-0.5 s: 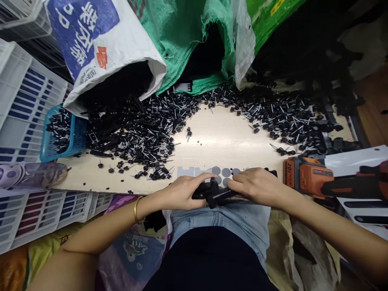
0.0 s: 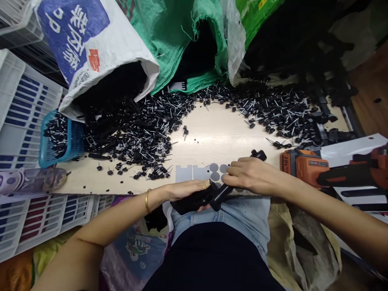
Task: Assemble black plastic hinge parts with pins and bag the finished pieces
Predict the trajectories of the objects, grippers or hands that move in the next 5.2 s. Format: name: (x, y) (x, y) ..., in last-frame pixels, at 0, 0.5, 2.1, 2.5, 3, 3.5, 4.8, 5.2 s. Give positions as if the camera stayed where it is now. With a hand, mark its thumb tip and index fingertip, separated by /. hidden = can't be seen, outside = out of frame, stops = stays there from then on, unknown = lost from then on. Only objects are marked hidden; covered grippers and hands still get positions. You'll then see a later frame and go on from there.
black folding hinge assembly: (213, 195) (220, 184) (226, 149) (208, 125) (212, 122) stops
black plastic channel bar: hidden hidden hidden hidden (221, 135) (220, 155) (220, 164) (221, 166)
left hand: (212, 180)/(209, 202) (213, 169)/(224, 189) (225, 150)/(221, 129) (232, 131)/(231, 119) (143, 122)/(148, 120) (211, 163)/(205, 163) (214, 160)/(218, 155) (211, 160)/(215, 154)
right hand: (232, 175)/(230, 179) (232, 139)/(227, 153) (229, 127)/(215, 127) (192, 70)/(191, 72) (229, 144)/(220, 139) (222, 159)/(221, 151) (220, 170)/(216, 155) (222, 164)/(216, 153)

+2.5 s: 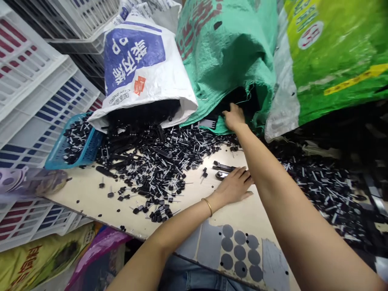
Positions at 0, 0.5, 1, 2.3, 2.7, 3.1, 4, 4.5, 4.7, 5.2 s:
black folding hinge assembly: (226, 171) (234, 175) stops
black plastic channel bar: hidden (243, 200) (237, 221) (234, 233) (237, 237) (234, 234) (233, 241) (235, 247) (232, 248) (228, 246)
short black ball-end link: hidden hidden (220, 219) (224, 224) (224, 223) (219, 212) outside outside outside outside
black forked hinge arm: hidden hidden hidden hidden hidden hidden (282, 233) (285, 240) (267, 237) (273, 244)
left hand: (255, 194)/(257, 179) (161, 156)/(167, 154) (222, 225)/(216, 223) (227, 222)/(232, 216) (223, 220)/(230, 214) (219, 211)/(224, 204) (235, 242)/(233, 236) (237, 251)/(236, 244) (231, 252)/(231, 238) (225, 250)/(227, 238)
right hand: (225, 115)/(223, 115) (253, 216)/(242, 203) (237, 226)/(237, 212) (232, 237)/(230, 215) (237, 233)/(232, 215) (320, 136)/(317, 141) (267, 223)/(259, 234) (270, 229)/(263, 244) (254, 225)/(252, 241) (257, 231)/(250, 247)

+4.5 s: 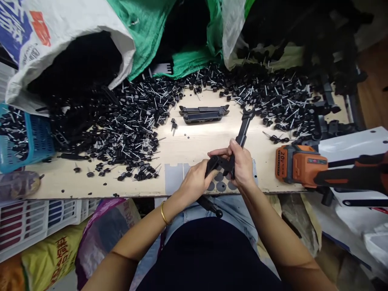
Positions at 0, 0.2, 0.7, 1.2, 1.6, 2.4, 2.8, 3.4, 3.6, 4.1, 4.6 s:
black plastic channel bar: (210, 168) (209, 171) (206, 172) (211, 179) (213, 178) (215, 167) (205, 151) (199, 152) stops
short black ball-end link: (212, 208) (211, 211) (209, 210) hidden hidden (208, 204) (186, 170) stops
black forked hinge arm: (241, 139) (228, 145) (234, 149) (226, 150) (235, 155) (239, 153) (234, 156) (224, 158) (222, 157) (232, 158) (233, 159)
metal pin with black knob: hidden hidden hidden hidden hidden hidden (250, 116) (226, 148) (219, 151) (220, 153) hidden
metal pin with black knob: hidden hidden hidden hidden hidden hidden hidden (172, 133) (176, 145) (174, 150) (179, 153)
left hand: (214, 172)/(213, 168) (211, 175)/(209, 166) (206, 177)/(207, 168) (210, 187)/(211, 177) (210, 186)/(210, 178) (209, 174)/(210, 167) (204, 153)/(207, 146) (176, 136)/(174, 132) (180, 147)/(176, 143) (178, 150)/(176, 148) (181, 156)/(180, 150)
right hand: (230, 138)/(230, 155) (220, 143)/(222, 158) (223, 147)/(221, 163) (219, 151)/(219, 166) (228, 153)/(223, 168) (234, 148)/(226, 160) (249, 117)/(255, 114) (226, 149)/(221, 148) (225, 152)/(214, 154) (219, 163)/(216, 148) (225, 160)/(216, 150)

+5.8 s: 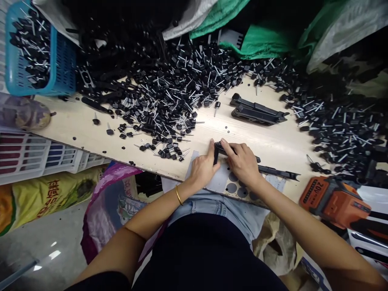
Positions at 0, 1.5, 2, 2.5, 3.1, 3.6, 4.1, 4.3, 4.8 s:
black plastic channel bar: (226, 150) (246, 228) (255, 171) (240, 131) (249, 131) stops
black forked hinge arm: (270, 171) (279, 240) (273, 175) (241, 121) (250, 124) stops
black plastic channel bar: (230, 38) (230, 38) (230, 38) (232, 38) (237, 41) (271, 163) (262, 180) (259, 178) (251, 177)
short black ball-end link: hidden hidden hidden hidden (181, 64) (224, 156) (222, 160) (222, 161) (224, 164)
left hand: (218, 160)/(211, 139) (275, 268)/(269, 221) (269, 187)/(277, 174) (272, 148)/(273, 137) (190, 68)/(185, 56) (227, 161)/(223, 154) (226, 162)/(225, 155) (225, 162)/(226, 156) (227, 165)/(231, 157)
right hand: (231, 153)/(220, 138) (277, 264)/(268, 251) (300, 138)/(290, 126) (235, 41)/(240, 38) (240, 47)/(244, 35) (290, 161)/(283, 152) (281, 175)/(272, 171) (278, 183)/(271, 180) (246, 178)/(257, 174)

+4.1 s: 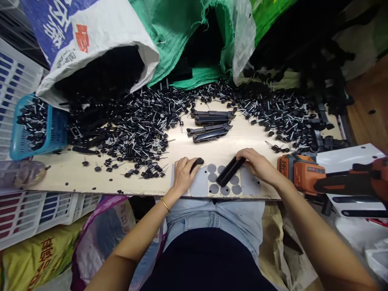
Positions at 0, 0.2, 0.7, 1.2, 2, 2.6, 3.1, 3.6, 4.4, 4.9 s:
black plastic channel bar: (231, 171) (230, 170) (224, 171) (221, 164) (220, 165) (220, 164) (221, 167) (221, 162) (220, 167) (218, 169)
short black ball-end link: (196, 164) (197, 165) (196, 167) (209, 165) (212, 163) (212, 160) (206, 159) (205, 158) (191, 163) (215, 209)
black forked hinge arm: hidden hidden hidden hidden hidden hidden hidden hidden (244, 155) (250, 149)
left hand: (199, 165)/(198, 159) (199, 165)/(199, 160) (198, 167)/(200, 159) (210, 165)/(211, 157) (212, 165)/(213, 158) (215, 160)/(217, 154) (208, 158)/(211, 152) (204, 156)/(208, 148) (211, 169)/(216, 162) (223, 171)/(220, 169)
right hand: (245, 162)/(237, 161) (247, 170)/(241, 169) (221, 174)/(228, 167) (220, 167)/(218, 159) (218, 166)/(216, 157) (220, 168)/(216, 154) (233, 140)/(228, 139) unknown

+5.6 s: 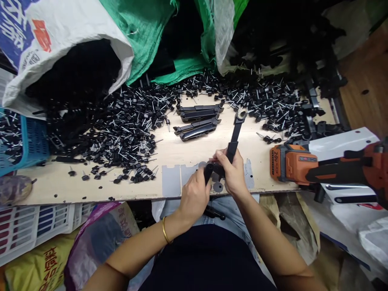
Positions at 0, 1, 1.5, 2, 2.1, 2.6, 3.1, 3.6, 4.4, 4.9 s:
black plastic channel bar: (207, 173) (210, 176) (204, 154) (201, 153) (201, 153) (199, 156) (199, 158) (198, 158) (200, 159) (200, 171)
short black ball-end link: (214, 214) (200, 216) (190, 188) (181, 163) (181, 163) (177, 165) (179, 168) (178, 171) (179, 172) (167, 189)
black forked hinge arm: (233, 142) (230, 157) (232, 158) (229, 160) (229, 160) (232, 164) (233, 161) (231, 161) (234, 164) (237, 183)
metal pin with black knob: hidden hidden (244, 104) (231, 150) (229, 151) (218, 159) hidden hidden hidden hidden
metal pin with black knob: (168, 123) (168, 123) (168, 123) (165, 117) (160, 125) (172, 145) (174, 150) (178, 156) hidden hidden
left hand: (209, 178)/(206, 168) (206, 182)/(207, 174) (196, 154)/(203, 145) (164, 124)/(168, 118) (164, 129)/(166, 121) (178, 146)/(174, 141) (178, 151)/(174, 148) (179, 158)/(182, 155) (187, 179)/(196, 157) (182, 198)/(194, 160)
right hand: (218, 150)/(223, 155) (223, 154)/(220, 160) (245, 105)/(244, 103) (230, 149)/(234, 144) (226, 152)/(229, 147) (217, 169)/(211, 155) (220, 166)/(212, 155) (220, 167)/(212, 154) (219, 167)/(212, 153) (224, 179)/(221, 160)

